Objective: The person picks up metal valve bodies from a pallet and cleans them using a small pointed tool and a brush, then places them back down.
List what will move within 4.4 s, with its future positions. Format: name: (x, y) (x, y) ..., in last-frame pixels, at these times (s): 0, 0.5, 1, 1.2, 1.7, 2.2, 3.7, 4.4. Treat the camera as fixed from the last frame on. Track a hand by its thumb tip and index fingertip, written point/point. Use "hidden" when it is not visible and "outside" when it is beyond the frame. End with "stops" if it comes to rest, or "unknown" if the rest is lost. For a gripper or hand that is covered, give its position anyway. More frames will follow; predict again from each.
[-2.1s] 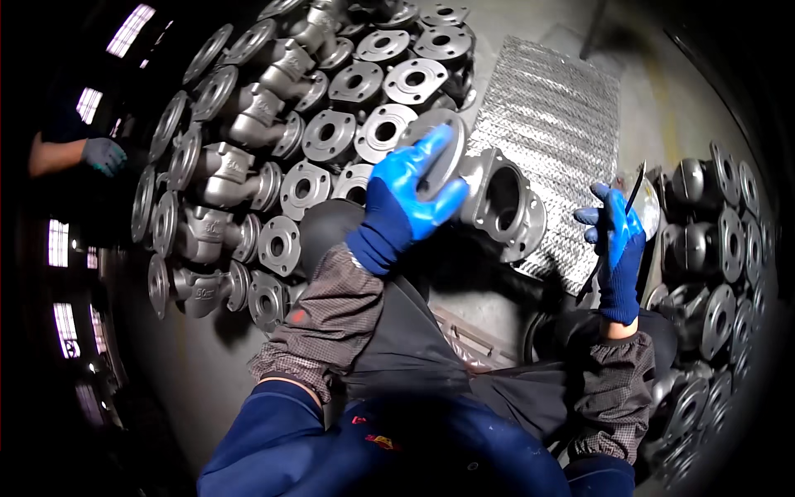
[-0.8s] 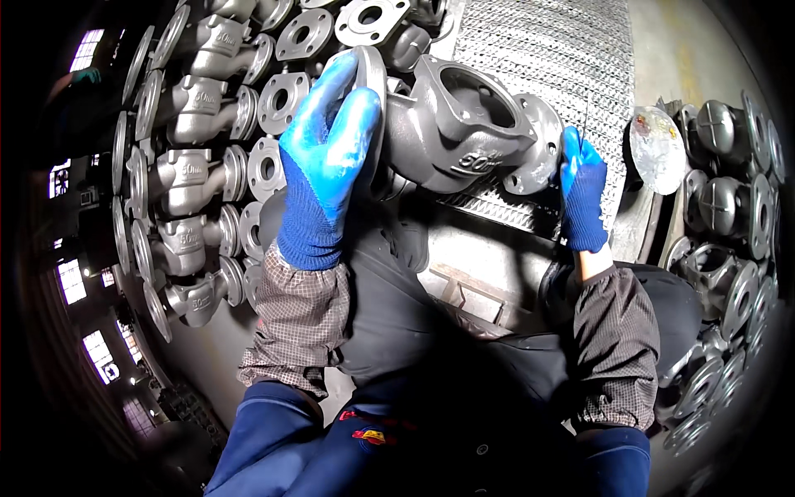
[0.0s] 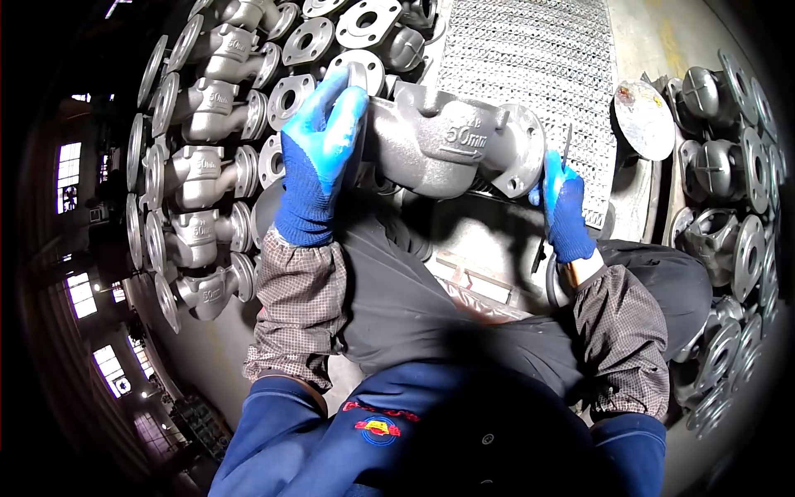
cast metal flanged valve body: (437, 140) (473, 105) (468, 97) (459, 96) (472, 93) (450, 122) (455, 111) (493, 112)
thin pointed metal blade tool: (556, 193) (572, 174) (483, 35) (496, 30) (553, 194) (550, 190) (621, 133) (565, 81)
left hand: (365, 93)/(352, 69) (445, 96)/(412, 32) (411, 84)/(396, 29) (399, 82)/(379, 34) (427, 67)/(396, 17) (391, 89)/(366, 53) (401, 82)/(383, 63) (482, 133)/(477, 68)
right hand: (551, 149)/(532, 172) (574, 123)/(559, 132) (465, 52)/(474, 51) (464, 31)/(475, 51) (569, 145)/(549, 150) (555, 148)/(534, 160) (618, 85)/(588, 97) (540, 49)/(520, 68)

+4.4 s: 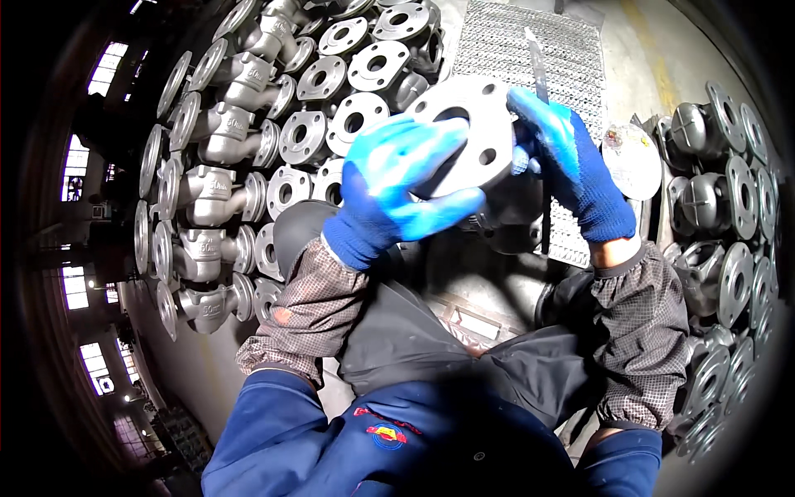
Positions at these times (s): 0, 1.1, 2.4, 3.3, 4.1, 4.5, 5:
cast metal flanged valve body: (478, 162) (493, 179) (532, 174) (523, 181) (480, 194) (458, 168) (484, 148)
thin pointed metal blade tool: (545, 130) (565, 184) (623, 239) (594, 281) (566, 248) (562, 233) (574, 198)
left hand: (468, 181)/(464, 123) (464, 126)/(454, 137) (451, 109)/(463, 124) (464, 130)/(457, 124) (454, 203)/(441, 121) (400, 135)/(388, 106) (434, 119)/(408, 76)
right hand: (523, 102)/(506, 120) (555, 149)/(542, 164) (616, 215)/(610, 219) (612, 224)/(593, 229) (573, 203)/(556, 215) (558, 200)/(542, 212) (567, 169)/(553, 178)

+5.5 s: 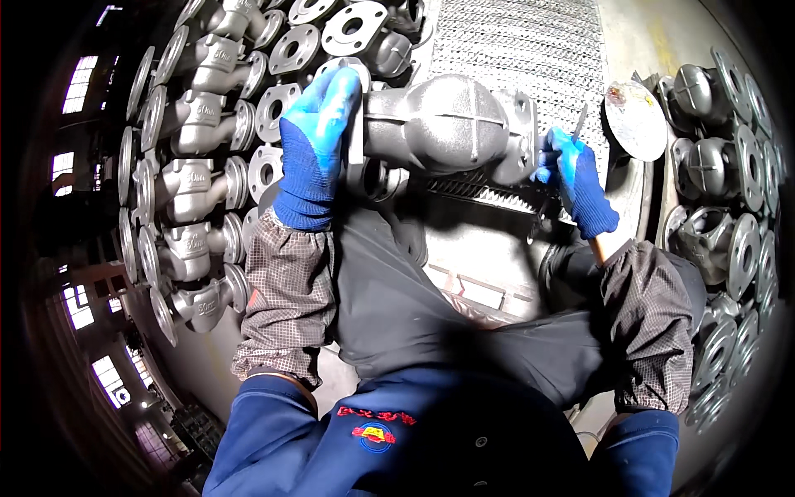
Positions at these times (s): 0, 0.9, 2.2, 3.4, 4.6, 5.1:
cast metal flanged valve body: (443, 125) (428, 124) (491, 165) outside (651, 417) (656, 419)
thin pointed metal blade tool: (563, 164) (558, 162) (598, 152) hidden (626, 452) (665, 452)
left hand: (353, 88)/(352, 69) (340, 97)/(328, 70) (426, 110)/(434, 107) unknown
right hand: (552, 127)/(541, 143) (562, 113)/(535, 120) (572, 142)/(563, 99) unknown

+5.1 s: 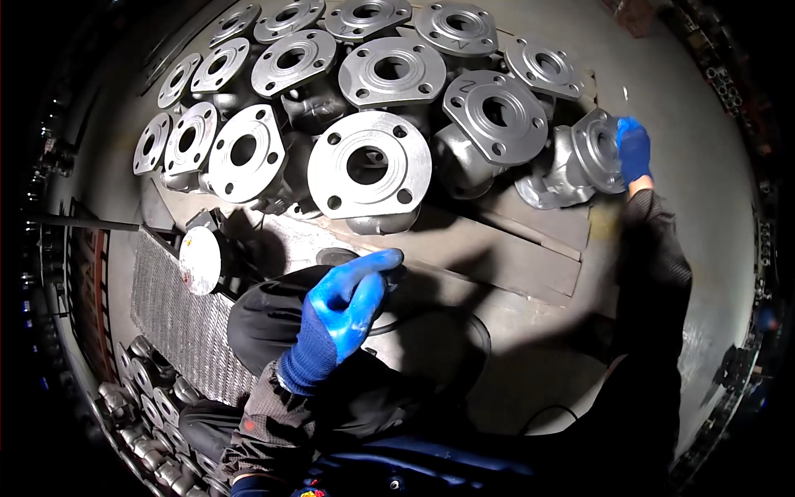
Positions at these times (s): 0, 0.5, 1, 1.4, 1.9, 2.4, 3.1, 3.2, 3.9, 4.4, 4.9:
cast metal flanged valve body: (576, 164) (593, 171) hidden hidden hidden hidden hidden hidden hidden hidden hidden
cast metal flanged valve body: (228, 456) (228, 456) (228, 456) (228, 456) (228, 456) (248, 446) (283, 467) (282, 471) (187, 441) (161, 375) (146, 378)
thin pointed metal blade tool: (627, 137) (653, 164) (619, 202) (521, 288) (219, 434) (185, 455) (254, 449) (255, 449) (157, 394) (120, 294) (136, 300)
left hand: (375, 285)/(389, 263) (433, 295)/(444, 276) (390, 264)/(389, 251) (227, 330)/(219, 318) (224, 488)/(222, 485) (245, 438)/(253, 436) (297, 483)/(298, 471) (294, 489)/(293, 476) (198, 464)/(183, 458) (148, 398)/(151, 391) (149, 363)/(133, 363)
right hand: (618, 121)/(615, 122) (643, 144)/(643, 145) (494, 137)/(492, 132) (361, 213)/(363, 199) (178, 411)/(190, 392) (168, 456)/(181, 457) (253, 456)/(262, 449) (253, 458)/(262, 452) (158, 404)/(159, 411) (107, 313)/(114, 308) (129, 316)/(139, 314)

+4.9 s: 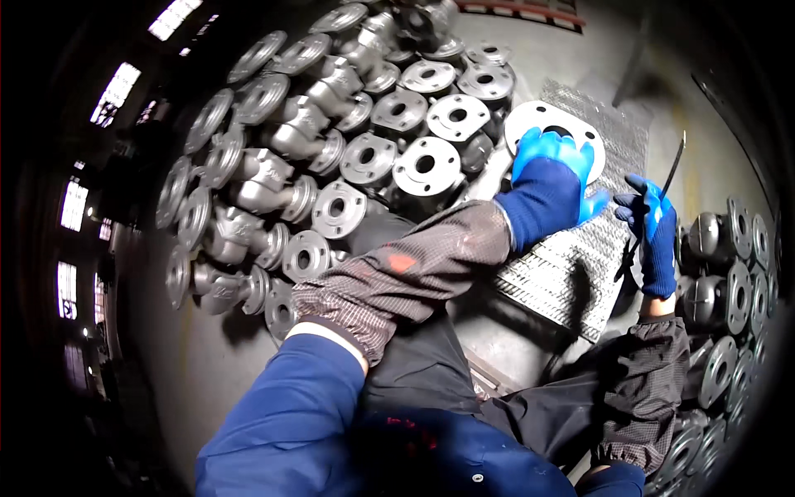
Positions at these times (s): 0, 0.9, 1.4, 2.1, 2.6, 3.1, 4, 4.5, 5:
cast metal flanged valve body: (550, 152) (516, 196) (532, 179) (574, 232) (553, 222) (502, 204) (485, 201) (478, 203) (488, 198)
thin pointed metal blade tool: (658, 201) (645, 212) (640, 202) (650, 238) (630, 244) (566, 228) (581, 258) (570, 249) (576, 236)
left hand: (583, 179)/(572, 139) (469, 162)/(488, 144) (496, 143)/(505, 155) (585, 188)/(578, 181) (552, 170)/(550, 163) (489, 136)/(492, 131) (430, 218)/(415, 169) (431, 199)/(417, 158) (466, 183)/(451, 133)
right hand: (645, 180)/(627, 176) (636, 197)/(613, 199) (631, 187)/(607, 185) (640, 227)/(628, 217) (609, 235)/(599, 232) (533, 219)/(522, 228) (572, 240)/(561, 241) (560, 233)/(548, 242) (571, 217)/(558, 220)

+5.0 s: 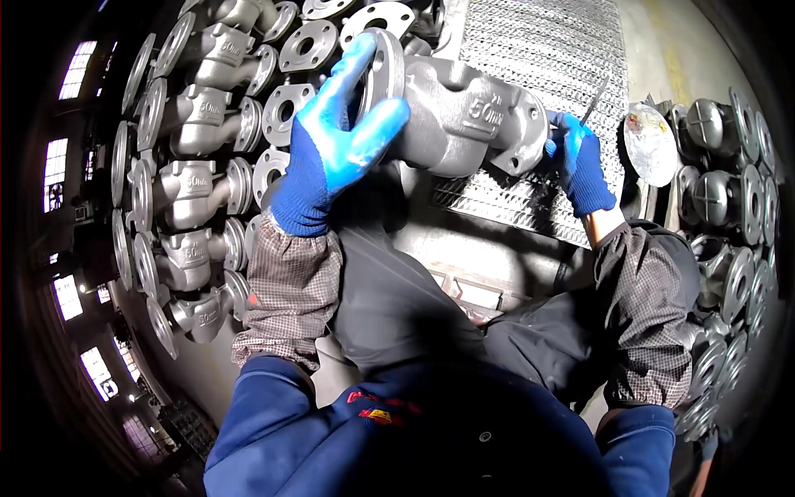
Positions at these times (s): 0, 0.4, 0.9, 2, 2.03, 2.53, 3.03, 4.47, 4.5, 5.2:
cast metal flanged valve body: (450, 116) (453, 114) (469, 128) (469, 113) (462, 111) (454, 108) (487, 122) (535, 161) (537, 164) (537, 179)
thin pointed metal blade tool: (573, 137) (577, 142) (578, 161) (586, 162) (581, 161) (569, 161) (634, 134) (693, 160) (690, 169) (645, 234)
left hand: (410, 108)/(372, 45) (393, 127)/(360, 83) (417, 116)/(388, 49) (418, 79)/(385, 38) (414, 74)/(382, 40) (370, 74)/(378, 54) (485, 106)/(459, 27) (519, 118)/(515, 119) (522, 121)/(518, 123) (425, 64)/(437, 70)
right hand: (562, 115)/(546, 119) (564, 122)/(547, 126) (573, 128)/(558, 134) (583, 125)/(559, 127) (585, 123)/(559, 125) (577, 116)/(550, 116) (634, 88)/(602, 79) (687, 126)/(650, 99) (683, 134)/(644, 106) (616, 225)/(634, 178)

